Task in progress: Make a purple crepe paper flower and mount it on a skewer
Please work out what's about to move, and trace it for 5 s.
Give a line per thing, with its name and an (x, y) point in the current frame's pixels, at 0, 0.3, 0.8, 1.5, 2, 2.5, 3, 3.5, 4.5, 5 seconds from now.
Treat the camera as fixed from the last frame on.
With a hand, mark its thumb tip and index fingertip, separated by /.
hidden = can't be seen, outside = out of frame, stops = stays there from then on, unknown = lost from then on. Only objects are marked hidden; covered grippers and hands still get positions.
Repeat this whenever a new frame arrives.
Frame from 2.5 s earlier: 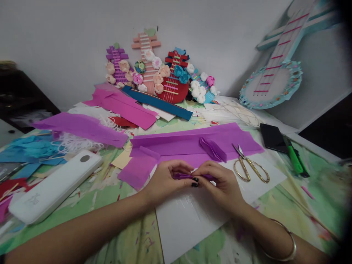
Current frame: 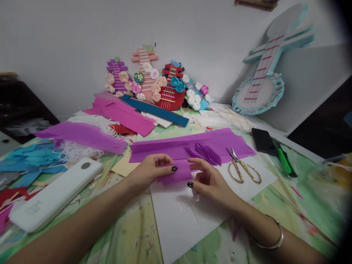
small purple crepe paper rectangle: (175, 172) (175, 180) (181, 173) (186, 180) (186, 182) (184, 184) stops
left hand: (180, 168)/(174, 168) (175, 160)/(170, 153) (177, 188)/(189, 166) (181, 195)/(183, 201) (179, 186)/(187, 181) (178, 191)/(184, 192) (180, 191)/(183, 187) (182, 191)/(184, 188) (181, 190)/(185, 187) (180, 189)/(185, 186)
right hand: (189, 184)/(187, 161) (191, 195)/(181, 177) (197, 180)/(189, 172) (195, 193)/(195, 193) (196, 187)/(192, 192) (190, 190)/(187, 189) stops

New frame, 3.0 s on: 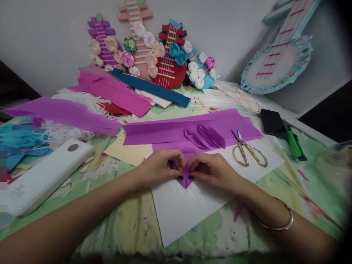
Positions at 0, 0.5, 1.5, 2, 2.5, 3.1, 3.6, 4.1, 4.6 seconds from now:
left hand: (180, 174)/(184, 171) (183, 174)/(185, 172) (181, 173)/(185, 170) (180, 172)/(186, 169) (183, 173)/(187, 170) (186, 187)/(187, 173) (178, 171)/(182, 173) (178, 172)/(185, 180) (176, 191)/(185, 188)
right hand: (190, 174)/(188, 172) (190, 176)/(188, 172) (193, 176)/(189, 174) (192, 175)/(189, 173) (191, 175)/(185, 178) stops

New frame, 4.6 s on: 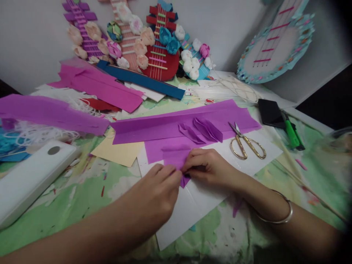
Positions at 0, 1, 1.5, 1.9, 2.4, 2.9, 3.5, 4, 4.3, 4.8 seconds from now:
left hand: (171, 191)/(181, 186) (175, 200)/(186, 182) (173, 202)/(188, 183) (175, 202)/(189, 187) (172, 201)/(189, 184) (169, 200)/(187, 182) (168, 198)/(186, 184) (170, 169)/(176, 167) (169, 169)/(176, 170) (170, 169)/(177, 172)
right hand: (188, 171)/(181, 174) (188, 170)/(182, 168) (187, 170)/(182, 168) (188, 170)/(182, 169) (188, 169)/(182, 169) (187, 172)/(181, 167) (195, 163)/(189, 165) (196, 175)/(181, 180) (196, 176)/(180, 182) (188, 185)/(180, 191)

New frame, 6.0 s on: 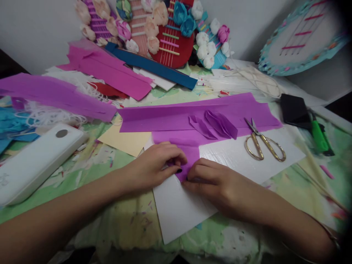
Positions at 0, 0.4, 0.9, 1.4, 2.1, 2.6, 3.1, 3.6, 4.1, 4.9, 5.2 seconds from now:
small purple crepe paper rectangle: (187, 158) (186, 159) (186, 161) (186, 161) (184, 158) (181, 164) (181, 146) (193, 148) (190, 160) (189, 157) (189, 157)
left hand: (179, 166)/(186, 167) (177, 166)/(186, 162) (179, 167)/(192, 159) (182, 170)/(197, 155) (170, 159)/(190, 143) (179, 150)/(182, 138) (173, 138)/(184, 134) (183, 159)/(193, 148) (180, 172)/(188, 174) (178, 167)/(183, 172) (176, 165)/(183, 172)
right hand: (196, 190)/(183, 194) (194, 189)/(181, 190) (200, 194)/(184, 190) (199, 195)/(184, 191) (197, 192)/(185, 193) (201, 199)/(192, 202) (202, 180)/(190, 154) (208, 162)/(196, 159) (206, 171)/(202, 171) (208, 164)/(198, 168) (207, 164)/(198, 170)

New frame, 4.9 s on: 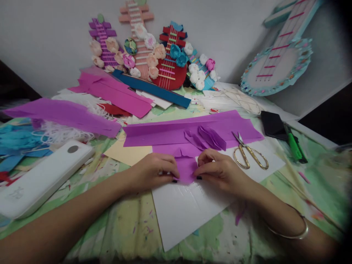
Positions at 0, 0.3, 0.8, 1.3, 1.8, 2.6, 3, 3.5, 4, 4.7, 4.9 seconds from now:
left hand: (176, 176)/(180, 181) (174, 175)/(180, 181) (178, 176)/(186, 184) (180, 174)/(184, 173) (180, 176)/(183, 176) (179, 176)/(184, 175) (182, 184)/(182, 180) (184, 195)/(188, 198) (183, 196)/(193, 194) (183, 207)/(189, 199) (184, 206)/(188, 199)
right hand: (201, 174)/(193, 177) (200, 173)/(193, 179) (198, 171)/(188, 179) (192, 177)/(190, 175) (192, 178)/(190, 179) (191, 178)/(184, 182) (191, 179)/(184, 182) (192, 178)/(186, 182) (193, 179)/(188, 170) (194, 176)/(190, 170) (193, 182)/(189, 170)

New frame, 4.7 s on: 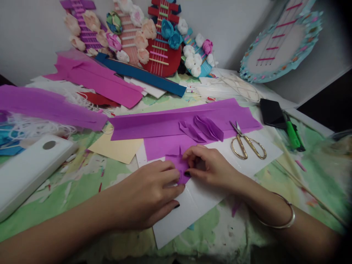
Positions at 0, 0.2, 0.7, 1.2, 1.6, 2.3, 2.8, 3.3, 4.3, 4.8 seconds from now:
small purple crepe paper rectangle: (178, 164) (179, 164) (182, 164) (183, 164) (178, 156) stops
left hand: (177, 203)/(184, 194) (178, 201)/(183, 194) (177, 201)/(183, 196) (178, 199)/(181, 197) (181, 189)/(187, 171) (176, 188)/(181, 180) (176, 186)/(184, 178) (173, 180)/(179, 179) (161, 176)/(169, 178) (170, 169)/(171, 170)
right hand: (189, 170)/(185, 163) (188, 175)/(184, 163) (197, 162)/(193, 155) (199, 164)/(196, 158) (195, 163)/(189, 162) (193, 167)/(184, 170) (195, 175)/(183, 178) (190, 178)/(188, 182) (193, 175)/(189, 180) (194, 171)/(187, 176)

